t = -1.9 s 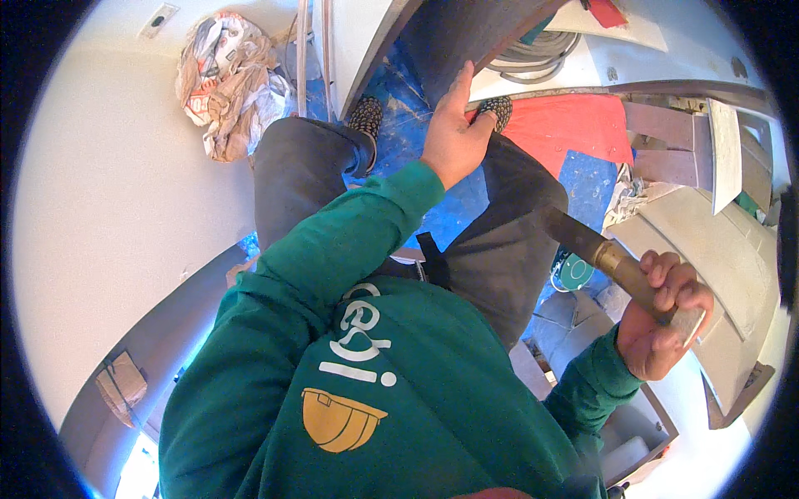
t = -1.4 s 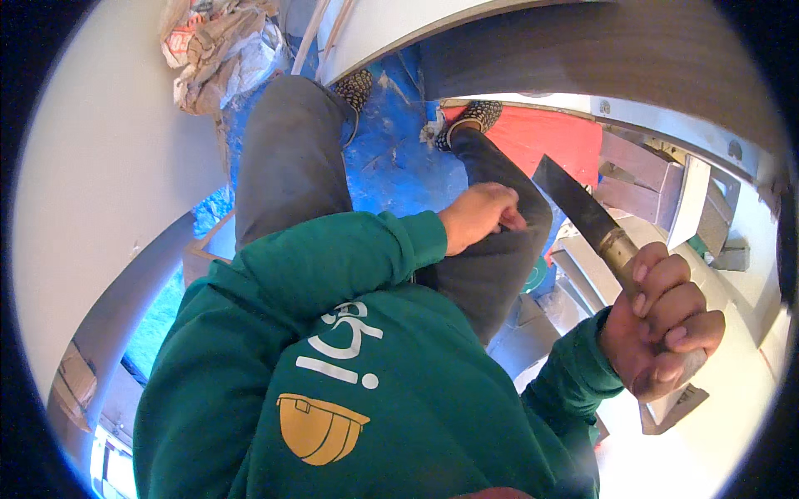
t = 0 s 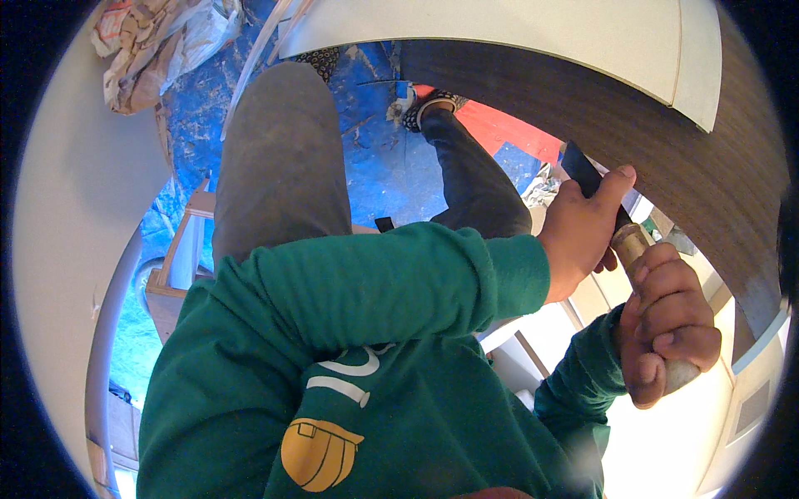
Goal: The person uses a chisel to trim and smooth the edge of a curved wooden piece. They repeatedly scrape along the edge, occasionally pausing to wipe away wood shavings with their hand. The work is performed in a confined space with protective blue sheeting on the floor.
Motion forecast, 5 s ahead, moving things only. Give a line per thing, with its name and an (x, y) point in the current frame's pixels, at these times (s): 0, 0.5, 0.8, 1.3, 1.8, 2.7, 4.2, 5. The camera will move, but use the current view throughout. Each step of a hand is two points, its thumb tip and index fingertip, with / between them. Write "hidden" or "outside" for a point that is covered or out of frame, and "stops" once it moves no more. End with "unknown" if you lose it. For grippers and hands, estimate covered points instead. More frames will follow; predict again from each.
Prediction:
wood-handled chisel: (630, 243) (630, 234) (623, 227) (626, 226) (632, 227) (623, 217) stops
left hand: (619, 165)/(614, 213) (621, 171)/(613, 204) (613, 171)/(606, 202) (614, 168)/(615, 199) (621, 166)/(613, 199) (610, 161)/(610, 194) (615, 156)/(613, 192) (613, 153)/(606, 192)
right hand: (635, 374)/(665, 348) (645, 359)/(673, 332) (636, 355)/(665, 329) (635, 355)/(665, 332) (642, 359)/(673, 333) (641, 343)/(668, 320) (644, 342)/(673, 317) (652, 333)/(673, 310)

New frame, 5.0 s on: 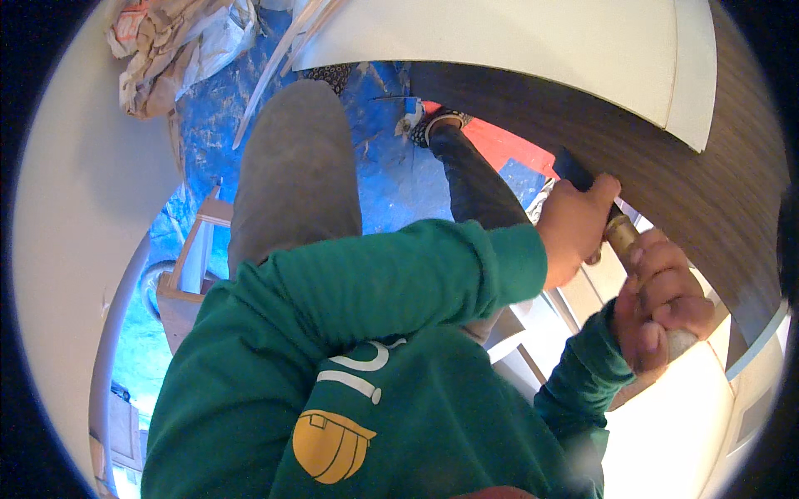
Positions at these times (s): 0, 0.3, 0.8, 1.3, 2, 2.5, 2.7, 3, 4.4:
left hand: (611, 172)/(604, 210) (609, 163)/(600, 220) (610, 170)/(607, 218) (636, 201)/(626, 233) (628, 193)/(627, 233) (629, 197)/(623, 225) (626, 198)/(624, 227) (621, 193)/(622, 225) (619, 192)/(616, 224)
right hand: (642, 341)/(662, 320) (640, 331)/(674, 305) (668, 423)/(659, 355) (687, 360)/(653, 354) (688, 339)/(663, 343) (693, 331)/(660, 341) (685, 322)/(656, 336) (684, 324)/(652, 323) (676, 322)/(648, 318)

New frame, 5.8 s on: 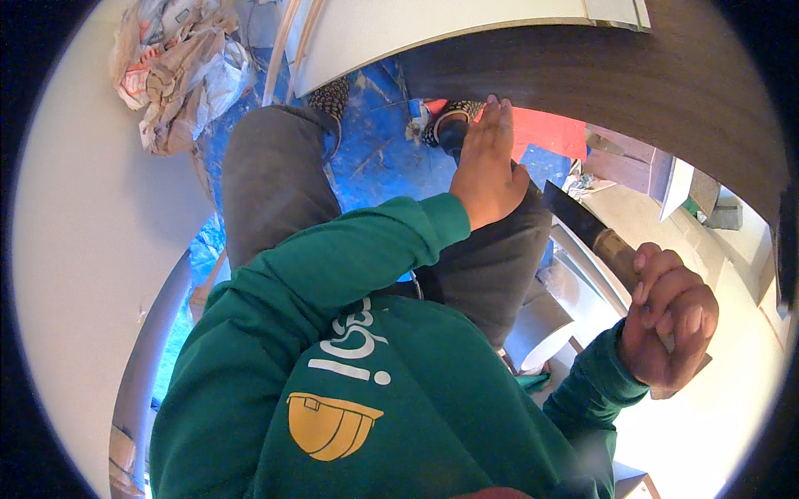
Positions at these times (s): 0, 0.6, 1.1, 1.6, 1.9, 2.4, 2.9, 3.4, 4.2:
wood-handled chisel: (612, 248) (619, 257) (618, 254) (621, 255) (630, 253) (592, 178) (598, 177) (596, 173) (570, 168)
left hand: (517, 164)/(505, 105) (535, 174)/(539, 180) (479, 148)/(451, 102) (521, 169)/(500, 105) (520, 163)/(506, 129) (551, 140)/(588, 196) (599, 128)/(615, 197) (603, 136)/(616, 193) (583, 134)/(589, 171)
right hand: (695, 322)/(669, 331) (711, 328)/(683, 338) (709, 326)/(682, 336) (711, 327)/(684, 336) (716, 353)/(689, 353) (695, 320)/(662, 304) (690, 287)/(651, 277) (678, 289)/(648, 282) (610, 255)/(601, 252)

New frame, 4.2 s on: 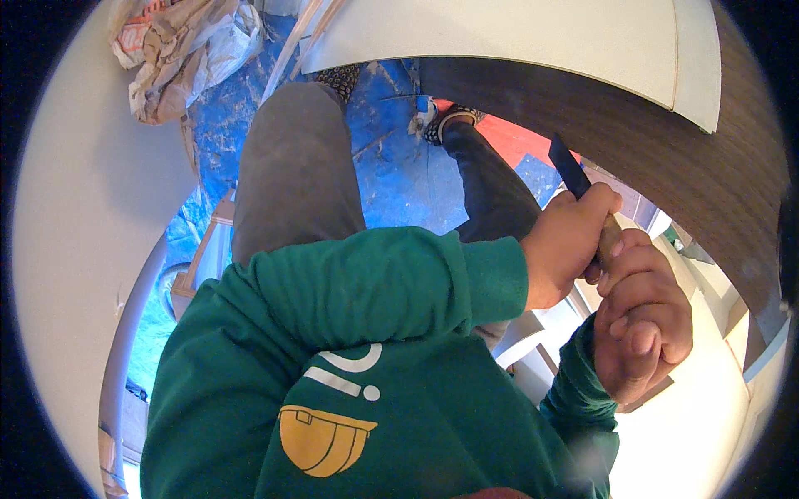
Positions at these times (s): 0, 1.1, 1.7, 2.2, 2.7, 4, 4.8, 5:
wood-handled chisel: (608, 232) (606, 236) (612, 231) (603, 217) (583, 201) (597, 335) (570, 324) (580, 335)
left hand: (616, 190)/(614, 226) (612, 193)/(604, 232) (611, 182)/(611, 221) (604, 177)/(605, 213) (592, 169)/(591, 198) (520, 166)/(518, 118) (532, 243)/(527, 248) (487, 224)/(480, 217)
right hand: (643, 342)/(626, 322) (642, 344)/(620, 325) (649, 333)/(625, 322) (647, 316)/(627, 306) (634, 276)/(616, 274) (636, 379)/(617, 379) (615, 366)/(598, 370) (613, 365)/(598, 370)

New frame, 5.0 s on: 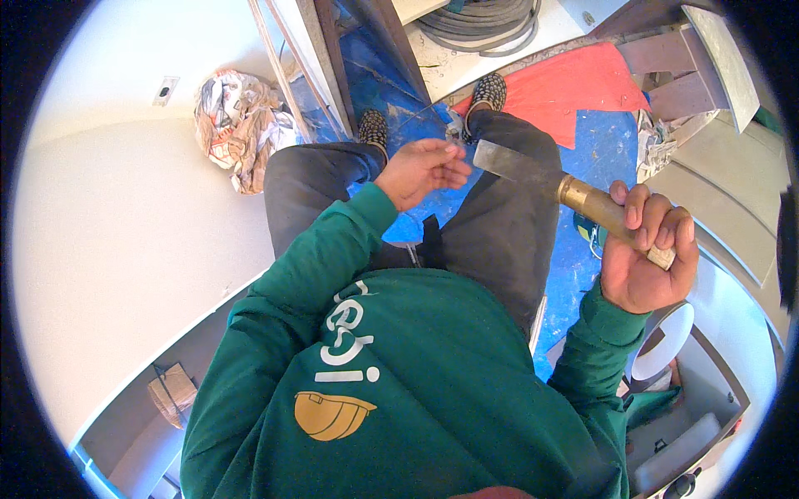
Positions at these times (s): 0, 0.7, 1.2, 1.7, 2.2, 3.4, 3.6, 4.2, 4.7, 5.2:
wood-handled chisel: (576, 193) (501, 200) (499, 197) (497, 194) (492, 195) (482, 191) stops
left hand: (453, 155)/(458, 156) (423, 89)/(404, 65) (404, 75)/(389, 50) (423, 100)/(400, 72) (425, 104)/(403, 78) (417, 74)/(418, 76) (413, 83)/(412, 85) (411, 72)/(412, 74) (405, 72)/(402, 77) (408, 60)/(403, 65)
right hand: (690, 228)/(666, 250) (569, 172)/(558, 192) (561, 168)/(552, 188) (558, 168)/(549, 188) (560, 167)/(549, 188) (551, 154)/(544, 174) stops

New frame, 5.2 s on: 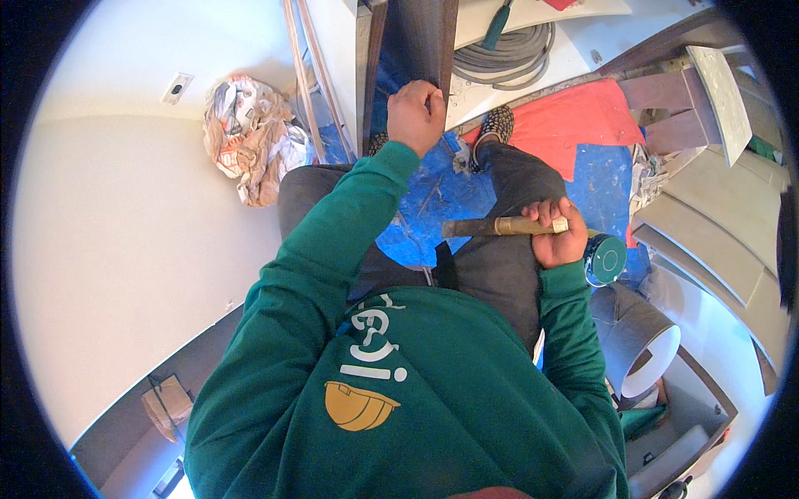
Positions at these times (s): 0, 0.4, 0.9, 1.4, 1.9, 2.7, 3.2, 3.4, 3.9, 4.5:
wood-handled chisel: (504, 226) (505, 226) (505, 227) (505, 226) (505, 226) (500, 221) (462, 166) (465, 159) (481, 161) (481, 154)
left hand: (443, 94)/(435, 97) (442, 91)/(434, 92) (439, 84)/(432, 87) (426, 72)/(415, 49) (473, 97)/(426, 39) (410, 172)/(412, 176) (466, 140)/(490, 158) (479, 137)/(485, 143) (477, 133)/(483, 145) (466, 125)/(482, 130)
right hand: (568, 199)/(558, 218) (567, 199)/(559, 218) (568, 199)/(557, 218) (565, 200)/(556, 217) (566, 199)/(557, 215) (561, 194)/(553, 210) (453, 178)/(468, 185) (446, 173)/(458, 173) (454, 163)/(478, 153) (444, 150)/(464, 138)

